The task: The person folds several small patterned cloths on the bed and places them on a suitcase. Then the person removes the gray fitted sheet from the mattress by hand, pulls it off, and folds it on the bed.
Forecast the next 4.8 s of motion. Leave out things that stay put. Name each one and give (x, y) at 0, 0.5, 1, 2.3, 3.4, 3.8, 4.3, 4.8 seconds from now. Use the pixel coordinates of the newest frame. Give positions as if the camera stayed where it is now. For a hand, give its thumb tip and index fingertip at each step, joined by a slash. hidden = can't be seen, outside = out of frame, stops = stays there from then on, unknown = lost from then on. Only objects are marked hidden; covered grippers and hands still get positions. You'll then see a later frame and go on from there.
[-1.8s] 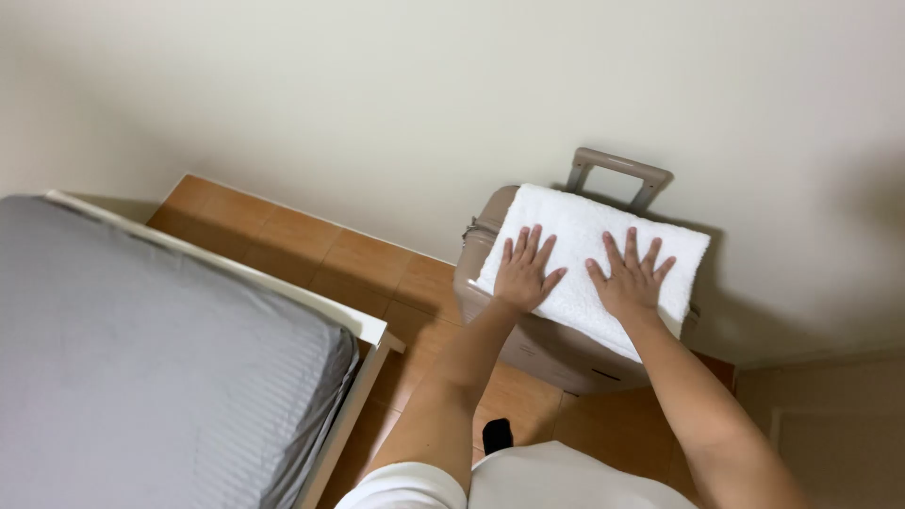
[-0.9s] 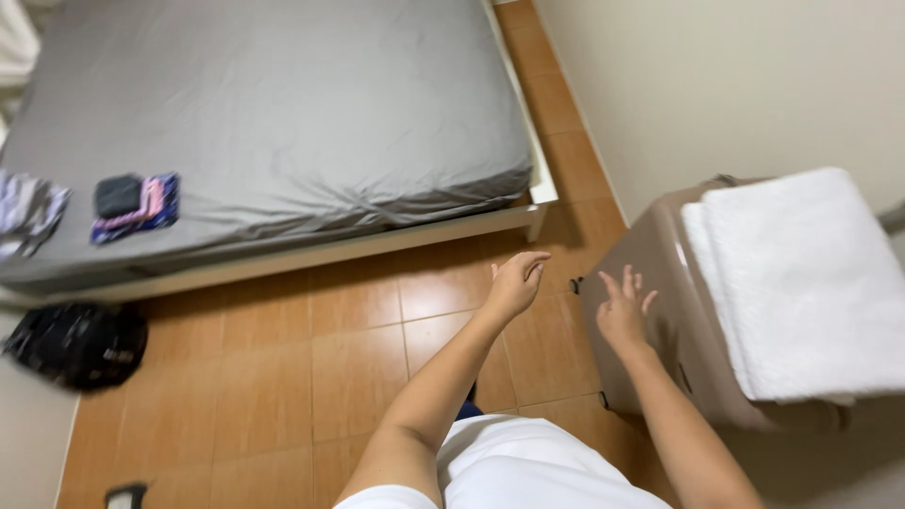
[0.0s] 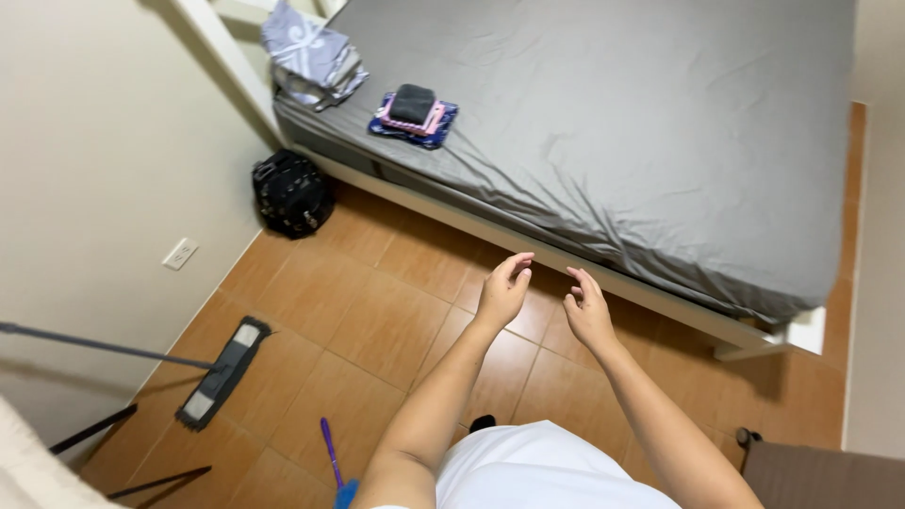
stack of folded navy, pink and dark gray cloths: (413, 113) (413, 113) (413, 113) (413, 113) (413, 105) (415, 110) (423, 120) (429, 123)
left hand: (528, 270)/(530, 254) (417, 240)/(414, 227) (395, 152)/(390, 142) (388, 98)/(382, 91) (398, 93)/(398, 85) (400, 100)/(400, 95) (410, 115)/(410, 114) (414, 111)/(419, 108)
right hand: (569, 297)/(569, 269) (469, 241)/(472, 219) (432, 168)/(437, 154) (422, 108)/(451, 123) (418, 106)/(451, 109) (424, 117)/(424, 114) (425, 115)/(434, 112) (431, 123)/(444, 121)

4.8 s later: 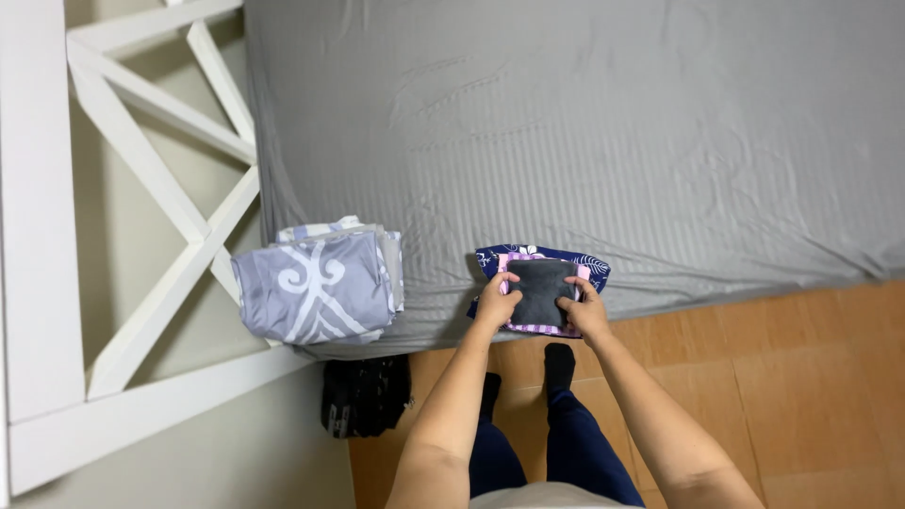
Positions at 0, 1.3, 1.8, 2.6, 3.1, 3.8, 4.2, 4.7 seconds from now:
stack of folded navy, pink and dark gray cloths: (540, 290) outside outside outside outside outside hidden hidden
left hand: (519, 294)/(518, 281) outside outside outside outside outside unknown
right hand: (556, 299)/(564, 280) outside outside outside outside outside unknown

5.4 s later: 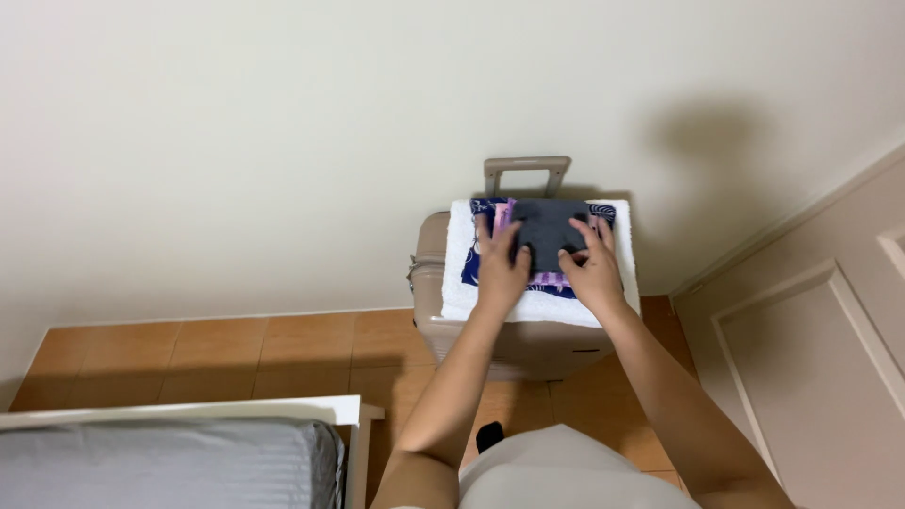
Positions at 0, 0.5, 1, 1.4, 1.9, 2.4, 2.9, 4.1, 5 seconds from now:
stack of folded navy, pink and dark gray cloths: (544, 242) (539, 239) (551, 295) hidden hidden hidden hidden hidden hidden
left hand: (525, 248)/(518, 223) (506, 264)/(505, 251) outside/(390, 501) outside outside outside unknown
right hand: (565, 252)/(576, 220) (525, 258)/(517, 233) (431, 498)/(401, 493) outside outside outside outside outside outside

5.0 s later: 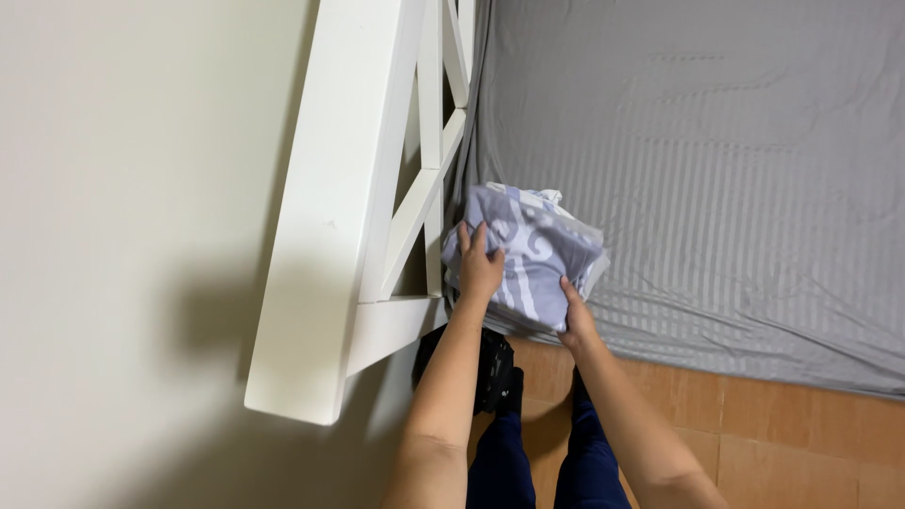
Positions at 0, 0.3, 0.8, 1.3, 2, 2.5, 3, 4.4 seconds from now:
folded lavender cloth with white scroll pattern: (526, 260) (526, 268) (525, 263) (520, 255) (545, 260) (548, 270) (660, 317) outside
left hand: (502, 251)/(483, 222) (498, 264)/(481, 232) (515, 286)/(506, 263) (519, 299)/(513, 284) (506, 260)/(476, 234) (526, 259)/(481, 241) (616, 283)/(589, 272) outside
right hand: (564, 278)/(551, 277) (556, 292)/(562, 291) (564, 274)/(569, 280) (566, 269)/(568, 278) (582, 279)/(623, 269) (582, 283)/(602, 274) (705, 335)/(717, 319) outside

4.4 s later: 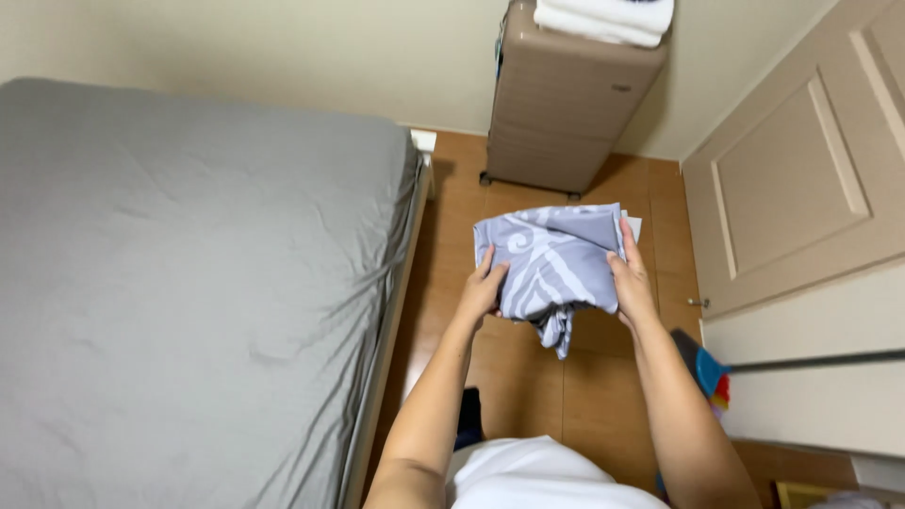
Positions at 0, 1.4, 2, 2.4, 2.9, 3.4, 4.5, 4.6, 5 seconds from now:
folded lavender cloth with white scroll pattern: (552, 262) outside outside outside outside outside hidden hidden hidden
left hand: (507, 266)/(495, 248) outside outside outside outside outside (540, 179)/(525, 177) (548, 219)/(530, 218) (545, 380)/(530, 389)
right hand: (608, 251)/(628, 212) outside outside outside outside outside (527, 191)/(503, 191) (531, 231)/(505, 233) (517, 378)/(485, 392)

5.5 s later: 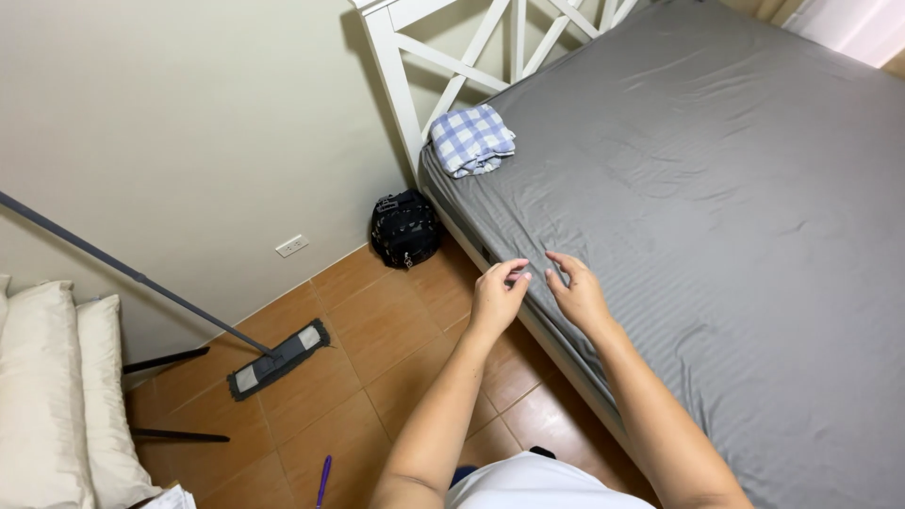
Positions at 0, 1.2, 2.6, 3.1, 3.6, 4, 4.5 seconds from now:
folded blue and white checked cloth: (472, 140) (472, 140) (487, 101) (510, 133) (557, 234) (624, 387) outside
left hand: (528, 275)/(526, 259) (468, 137)/(465, 130) (492, 103)/(510, 83) (537, 123)/(547, 122) (598, 203)/(606, 215) (694, 360)/(705, 367) outside
right hand: (546, 273)/(547, 252) (496, 150)/(503, 154) (508, 127)/(513, 130) (545, 128)/(555, 126) (543, 238)/(601, 285) (602, 398)/(648, 454) outside

